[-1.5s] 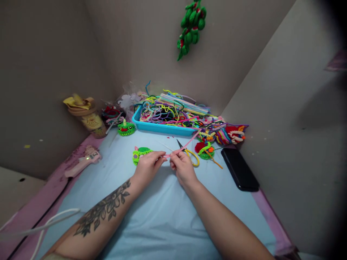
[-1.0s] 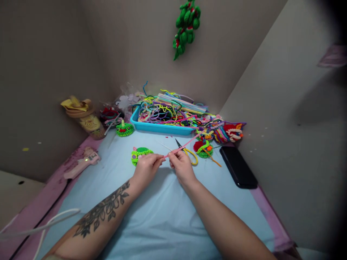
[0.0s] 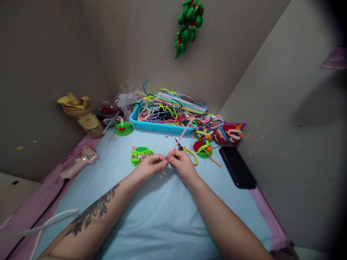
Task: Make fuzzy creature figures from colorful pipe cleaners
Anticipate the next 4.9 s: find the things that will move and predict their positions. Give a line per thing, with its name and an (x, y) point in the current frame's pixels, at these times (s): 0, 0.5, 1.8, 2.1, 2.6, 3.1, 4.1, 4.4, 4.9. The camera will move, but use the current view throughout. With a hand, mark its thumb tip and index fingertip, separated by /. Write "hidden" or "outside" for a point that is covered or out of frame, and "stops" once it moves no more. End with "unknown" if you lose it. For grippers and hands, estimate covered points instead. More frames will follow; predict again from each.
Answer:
pink pipe cleaner: (180, 139) (184, 142) (198, 172) (172, 139) (170, 132) (186, 141) (182, 141) (184, 140) (188, 149)
left hand: (170, 162)/(168, 167) (171, 165)/(168, 167) (163, 154)/(162, 157) (165, 155)/(164, 159) (166, 162)/(166, 168) (168, 164)/(167, 169) (169, 167)/(167, 164) (168, 165)/(166, 162) (167, 164)/(165, 165)
right hand: (167, 155)/(168, 160) (170, 154)/(171, 155) (164, 161)/(164, 161) (170, 156)/(172, 153) (167, 157)/(169, 153) (171, 155)/(172, 156) (164, 160)/(166, 162) (165, 159)/(166, 161) (172, 153)/(174, 155)

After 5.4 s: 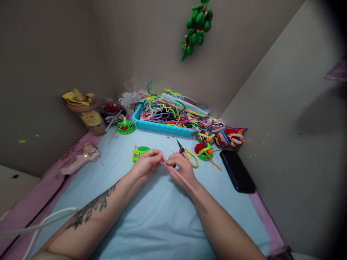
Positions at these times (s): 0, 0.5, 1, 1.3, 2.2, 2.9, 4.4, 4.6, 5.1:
pink pipe cleaner: (183, 181) (179, 183) (191, 173) (191, 163) (170, 140) (166, 134) (168, 139) stops
left hand: (165, 156)/(162, 157) (167, 155)/(162, 157) (167, 156)/(166, 158) (165, 158)/(165, 161) (170, 160)/(167, 163) (170, 156)/(165, 156) (167, 158)/(164, 156) (168, 157)/(164, 156) (165, 155)/(161, 152)
right hand: (165, 166)/(164, 165) (166, 163)/(164, 163) (170, 161)/(171, 162) (170, 159)/(172, 161) (170, 159)/(172, 161) (172, 155)/(174, 160) (173, 159)/(169, 159) (172, 159)/(169, 160) (170, 161)/(168, 164)

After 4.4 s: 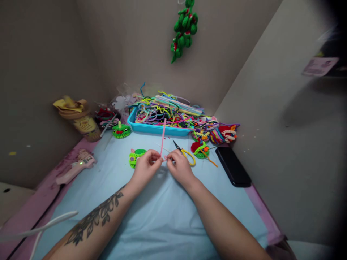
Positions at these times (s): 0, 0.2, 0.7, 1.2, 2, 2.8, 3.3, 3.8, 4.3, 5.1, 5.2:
pink pipe cleaner: (163, 141) (165, 141) (164, 140) (163, 136) (157, 137) (166, 137) (164, 136) (174, 144) (177, 146) (177, 141) (168, 135)
left hand: (163, 159)/(160, 158) (165, 159)/(160, 157) (161, 156)/(158, 154) (158, 154)/(156, 154) (166, 159)/(160, 152) (163, 161)/(161, 155) (163, 160)/(160, 155) (164, 161)/(161, 154) (164, 162)/(162, 153) (162, 157)/(157, 153) (161, 155)/(156, 152)

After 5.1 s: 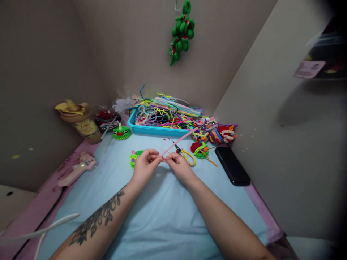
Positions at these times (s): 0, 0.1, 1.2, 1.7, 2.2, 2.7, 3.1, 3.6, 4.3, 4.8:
pink pipe cleaner: (177, 142) (168, 136) (157, 137) (165, 140) (159, 136) (165, 134) (172, 140) (180, 147) (182, 151) (183, 152)
left hand: (163, 157)/(158, 154) (162, 156)/(156, 153) (164, 158)/(159, 157) (164, 159)/(160, 158) (166, 159)/(161, 156) (165, 158)/(163, 156) (164, 160)/(164, 159) (165, 163)/(165, 164) (165, 160)/(164, 159) (167, 162)/(163, 160)
right hand: (166, 158)/(167, 163) (166, 158)/(166, 160) (169, 157)/(166, 155) (169, 156)/(170, 161) (168, 156)/(167, 159) (168, 156)/(168, 159) (167, 158)/(167, 162) (167, 158)/(167, 157) (170, 154)/(170, 158) (170, 154)/(170, 158)

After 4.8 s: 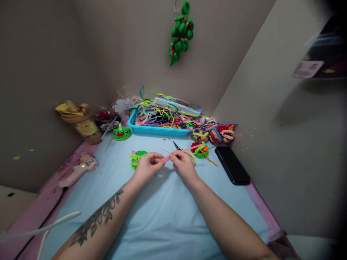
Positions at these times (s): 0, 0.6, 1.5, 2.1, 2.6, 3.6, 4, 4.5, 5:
pink pipe cleaner: (183, 152) (183, 151) (179, 149) (182, 151) (174, 140) (172, 97) (176, 106) (173, 107) (176, 99)
left hand: (167, 162)/(163, 160) (168, 162)/(166, 162) (168, 162)/(167, 166) (168, 164)/(167, 164) (164, 157)/(162, 157) (156, 115)/(154, 117) (156, 117)/(156, 116) (156, 118)/(155, 121) (154, 114)/(153, 116)
right hand: (170, 155)/(170, 158) (169, 157)/(168, 159) (166, 159)/(166, 161) (170, 156)/(171, 158) (161, 160)/(161, 158) (156, 116)/(155, 116) (157, 114)/(159, 118) (160, 112)/(161, 117) (155, 113)/(157, 115)

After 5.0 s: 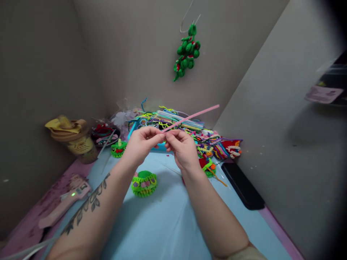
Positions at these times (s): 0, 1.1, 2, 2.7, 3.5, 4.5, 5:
pink pipe cleaner: (190, 118) (191, 132) (192, 133) (190, 131) (183, 138) (185, 133) (174, 157)
left hand: (165, 134)/(163, 136) (166, 136)/(163, 141) (167, 136)/(165, 134) (165, 141)/(167, 142) (169, 136)/(167, 138) (168, 138)/(166, 140) (164, 134)/(161, 135)
right hand: (167, 133)/(168, 134) (171, 132)/(171, 134) (170, 132)/(170, 135) (167, 138)/(167, 140) (169, 135)/(168, 134) (171, 133)/(171, 135) (166, 145)/(160, 138)

